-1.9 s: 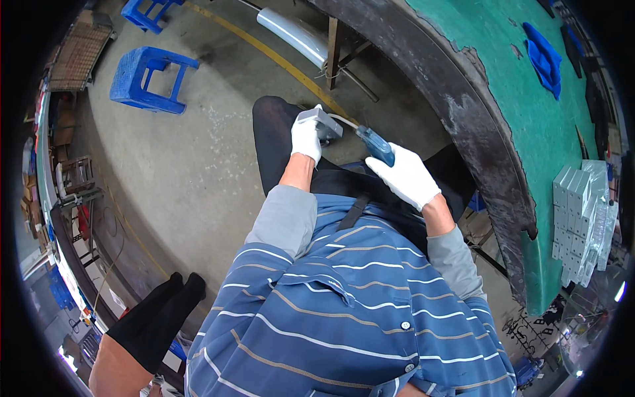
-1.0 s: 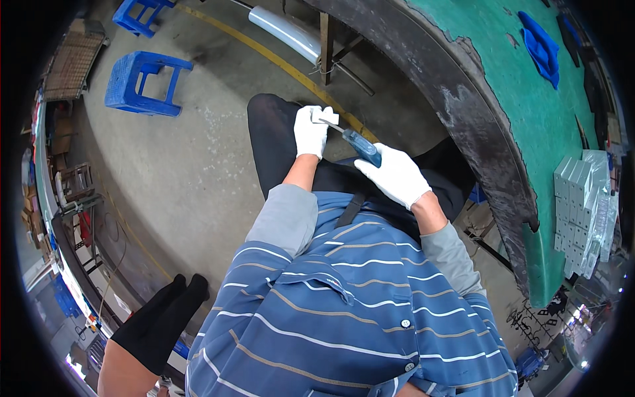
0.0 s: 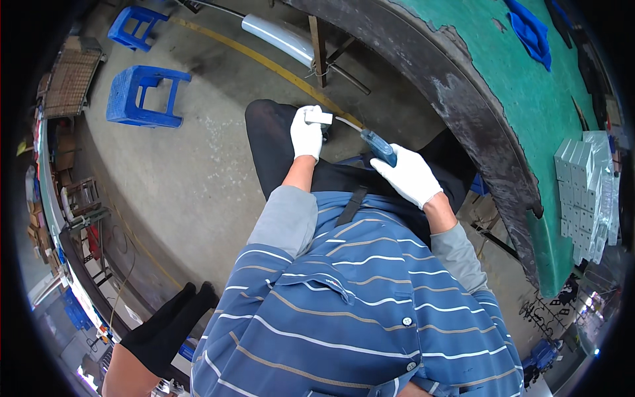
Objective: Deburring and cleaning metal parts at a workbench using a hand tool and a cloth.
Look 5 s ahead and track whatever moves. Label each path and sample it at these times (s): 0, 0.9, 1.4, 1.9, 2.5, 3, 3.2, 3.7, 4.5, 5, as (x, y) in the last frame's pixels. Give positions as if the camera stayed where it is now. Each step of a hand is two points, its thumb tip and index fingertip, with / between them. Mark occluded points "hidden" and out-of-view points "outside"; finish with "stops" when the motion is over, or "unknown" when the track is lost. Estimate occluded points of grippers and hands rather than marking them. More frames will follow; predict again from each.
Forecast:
silver metal clamp bracket: (319, 117) (313, 119) (315, 127) (312, 129) (311, 128) (312, 127) (312, 125) (307, 123) (309, 122) (316, 129)
blue-handled deburring tool: (374, 142) (363, 143) (359, 142) (362, 159) (360, 161) (365, 156) (366, 155) (361, 154) (352, 154) (347, 151)
left hand: (316, 118)/(318, 109) (307, 115)/(311, 104) (305, 105)/(317, 109) (302, 103)/(317, 110) (301, 103)/(316, 112) (304, 106)/(317, 111) (301, 112)/(310, 111) (292, 110)/(305, 107) (304, 105)/(312, 110) (306, 110)/(318, 120)

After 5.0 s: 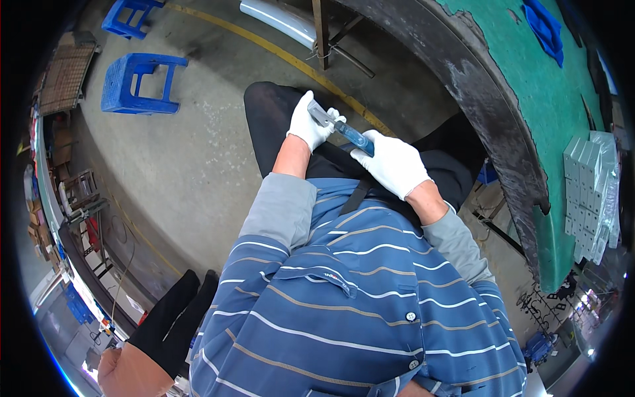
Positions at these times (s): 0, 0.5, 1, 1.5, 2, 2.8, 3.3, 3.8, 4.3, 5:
blue-handled deburring tool: (352, 136) (360, 147) (362, 144) (361, 145) (370, 147) (364, 149) (369, 144) (371, 143) (362, 141) (353, 137)
left hand: (309, 92)/(321, 103) (304, 92)/(320, 102) (306, 91)/(320, 98) (307, 91)/(322, 93) (316, 97)/(320, 83) (301, 86)/(321, 87) (302, 85)/(322, 86) (309, 85)/(325, 89) (311, 85)/(327, 89) (290, 85)/(328, 90)
right hand: (362, 153)/(373, 151) (369, 162)/(378, 158) (369, 160)/(378, 156) (370, 162)/(377, 156) (377, 164)/(385, 159) (373, 165)/(382, 162) (376, 160)/(385, 159) (376, 159)/(386, 159) (369, 159)/(380, 157) (359, 155)/(373, 151)

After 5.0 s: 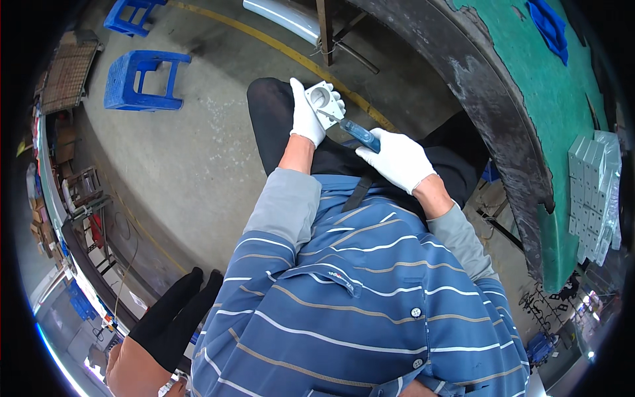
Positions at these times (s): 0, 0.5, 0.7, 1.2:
blue-handled deburring tool: (357, 133) (371, 123) (369, 123) (371, 111)
left hand: (293, 80)/(332, 86) (298, 80)/(330, 84) (301, 80)/(333, 85) (313, 86)/(337, 86)
right hand: (363, 151)/(377, 147) (373, 142)/(387, 141) (375, 140)/(387, 140) (373, 129)/(386, 129)

